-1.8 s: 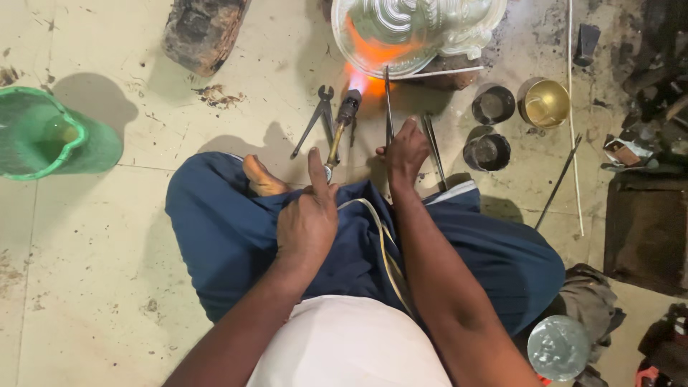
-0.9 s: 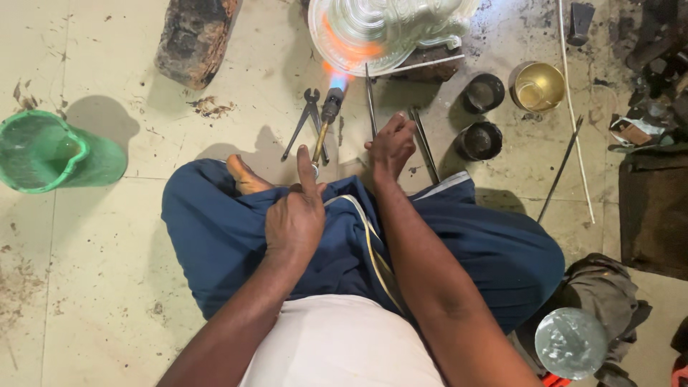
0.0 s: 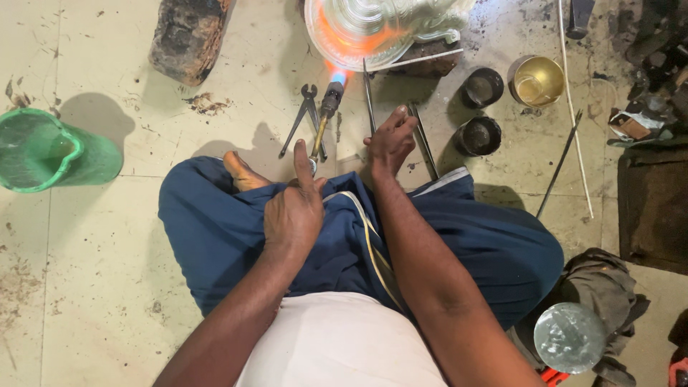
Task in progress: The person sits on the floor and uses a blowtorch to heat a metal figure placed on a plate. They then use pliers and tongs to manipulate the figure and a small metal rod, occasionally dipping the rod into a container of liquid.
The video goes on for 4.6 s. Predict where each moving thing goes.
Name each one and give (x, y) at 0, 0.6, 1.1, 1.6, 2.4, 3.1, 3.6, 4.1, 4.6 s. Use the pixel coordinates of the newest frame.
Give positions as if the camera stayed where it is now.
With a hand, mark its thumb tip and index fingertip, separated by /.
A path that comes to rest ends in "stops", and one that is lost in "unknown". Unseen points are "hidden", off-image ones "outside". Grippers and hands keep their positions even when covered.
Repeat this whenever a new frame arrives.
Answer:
gas blowtorch with brass neck: (318, 139) (275, 152) (279, 152) (282, 154) (276, 153) (250, 151) (241, 153) (242, 156) (224, 154)
long slim metal tongs: (370, 105) (334, 118) (337, 118) (339, 120) (334, 120) (314, 118) (305, 119) (306, 121) (293, 120)
left hand: (324, 183)/(295, 143) (283, 194)/(252, 156) (285, 194)/(255, 156) (287, 196)/(257, 159) (282, 196)/(251, 159) (256, 195)/(223, 156) (249, 196)/(214, 155) (248, 198)/(215, 161) (233, 196)/(198, 157)
right hand: (403, 105)/(393, 120) (365, 118)/(359, 131) (368, 118)/(363, 131) (370, 120)/(365, 132) (364, 121)/(359, 133) (342, 118)/(340, 132) (335, 119)/(332, 132) (335, 122)/(332, 135) (322, 121)/(321, 134)

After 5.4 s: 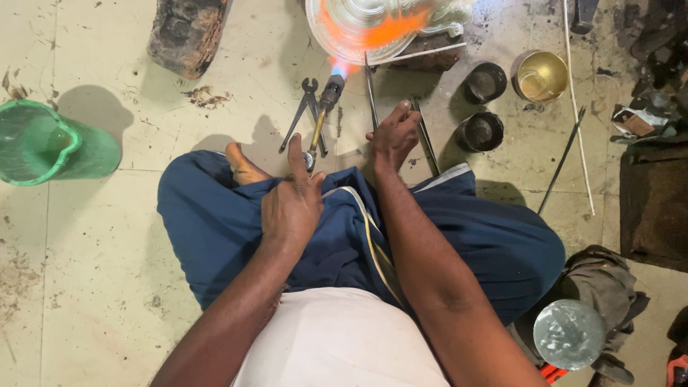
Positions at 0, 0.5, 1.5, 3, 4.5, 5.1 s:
gas blowtorch with brass neck: (317, 132) (316, 135) (306, 140) (296, 140) (299, 128) (299, 125)
long slim metal tongs: (372, 100) (371, 103) (366, 104) (358, 105) (362, 97) (362, 96)
left hand: (322, 176)/(290, 136) (322, 179)/(289, 139) (313, 184)/(279, 147) (304, 186)/(270, 145) (307, 174)/(273, 132) (307, 172)/(272, 130)

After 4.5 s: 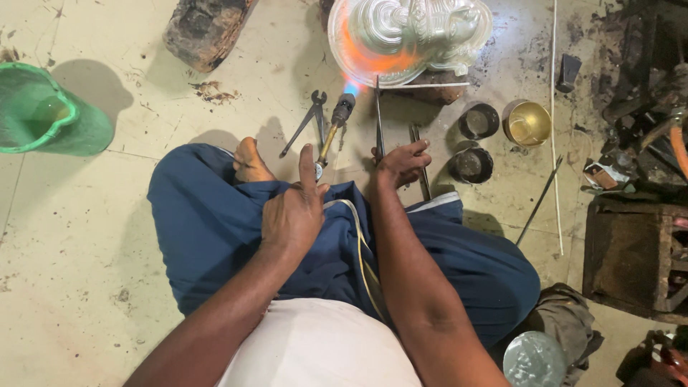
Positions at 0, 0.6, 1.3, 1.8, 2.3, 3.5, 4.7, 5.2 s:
gas blowtorch with brass neck: (327, 146) (328, 144) (329, 141) (325, 144) (321, 147) (316, 146) stops
left hand: (327, 190)/(302, 146) (327, 189)/(303, 145) (327, 188)/(303, 143) (325, 189)/(300, 145) (321, 192)/(295, 148) (316, 192)/(289, 149) stops
right hand: (428, 138)/(413, 148) (430, 138)/(414, 148) (431, 137)/(415, 146) (428, 139)/(413, 148) (425, 143)/(410, 151) (423, 145)/(408, 152) stops

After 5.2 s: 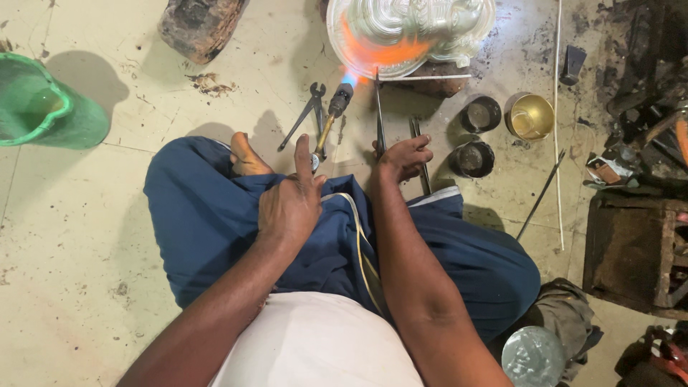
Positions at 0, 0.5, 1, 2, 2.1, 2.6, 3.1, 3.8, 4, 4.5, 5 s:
gas blowtorch with brass neck: (324, 134) (323, 134) (323, 135) (323, 134) (319, 134) (198, 121) (117, 72) (144, 76) (142, 75) (126, 81) (120, 77)
long slim metal tongs: (380, 117) (379, 118) (380, 118) (381, 116) (381, 115) (360, 83) (321, 47) (296, 43) (292, 41) (289, 40) (282, 41)
left hand: (323, 182)/(296, 137) (323, 182)/(296, 137) (322, 184)/(296, 139) (326, 179)/(297, 136) (324, 172)/(291, 135) (133, 19)/(140, 24) outside outside outside outside outside
right hand: (430, 135)/(415, 142) (430, 135)/(415, 144) (429, 137)/(413, 144) (432, 135)/(415, 143) (430, 136)/(414, 142) (406, 96)/(395, 107) (360, 54)/(349, 67) (326, 51)/(323, 68) (321, 48)/(318, 63) (319, 48)/(315, 60) (316, 51)/(306, 63)

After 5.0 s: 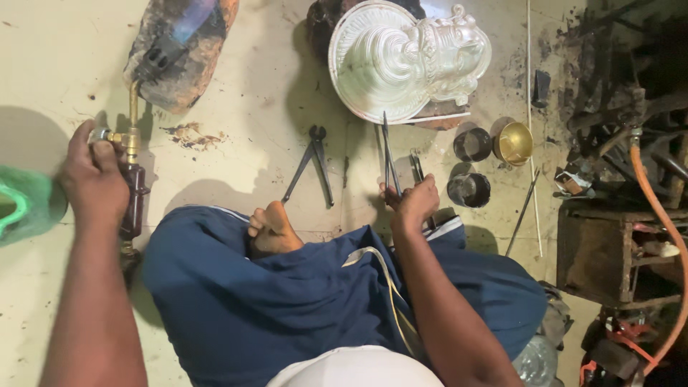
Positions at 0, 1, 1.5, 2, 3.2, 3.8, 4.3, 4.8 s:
long slim metal tongs: (388, 160) (441, 196) (458, 193) (450, 192) (380, 186) (382, 189) (387, 201) (466, 193)
left hand: (103, 141)/(93, 120) (268, 281)/(238, 259) (297, 276)/(275, 254) (281, 277)/(262, 258) (203, 293)/(175, 270) (205, 292)/(176, 273) (218, 294)/(193, 274) (269, 250)/(250, 229)
right hand: (431, 177)/(417, 184) (480, 204)/(461, 211) (468, 203)/(460, 218) (448, 209)/(443, 223) (368, 205)/(368, 204) (366, 206)/(362, 211) (377, 221)/(370, 229) (467, 217)/(454, 211)

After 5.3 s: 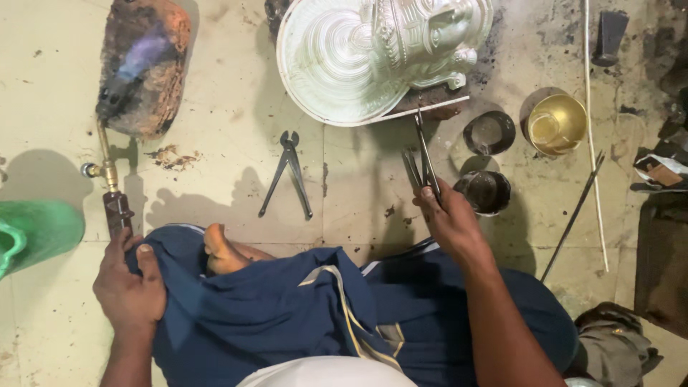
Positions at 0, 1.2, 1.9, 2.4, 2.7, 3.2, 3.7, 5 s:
long slim metal tongs: (427, 159) (425, 136) (436, 149) (453, 192) (453, 199) (451, 201) (450, 193) (440, 175)
black pincer pliers: (288, 166) (288, 166) (288, 166) (299, 162) (308, 165) (353, 160) (363, 145) (380, 140)
left hand: (143, 247)/(126, 233) (144, 225)/(128, 212) (193, 223)/(165, 203) (288, 212)/(280, 199) (302, 233)/(303, 231) (355, 248)/(367, 227) (377, 215)/(377, 210) (370, 184)/(362, 193)
right hand: (423, 187)/(417, 189) (423, 160)/(430, 148) (432, 173)/(439, 160) (447, 215)/(448, 220) (447, 225)/(446, 238) (444, 223)/(443, 239) (444, 218)/(442, 229) (435, 199)/(443, 193)

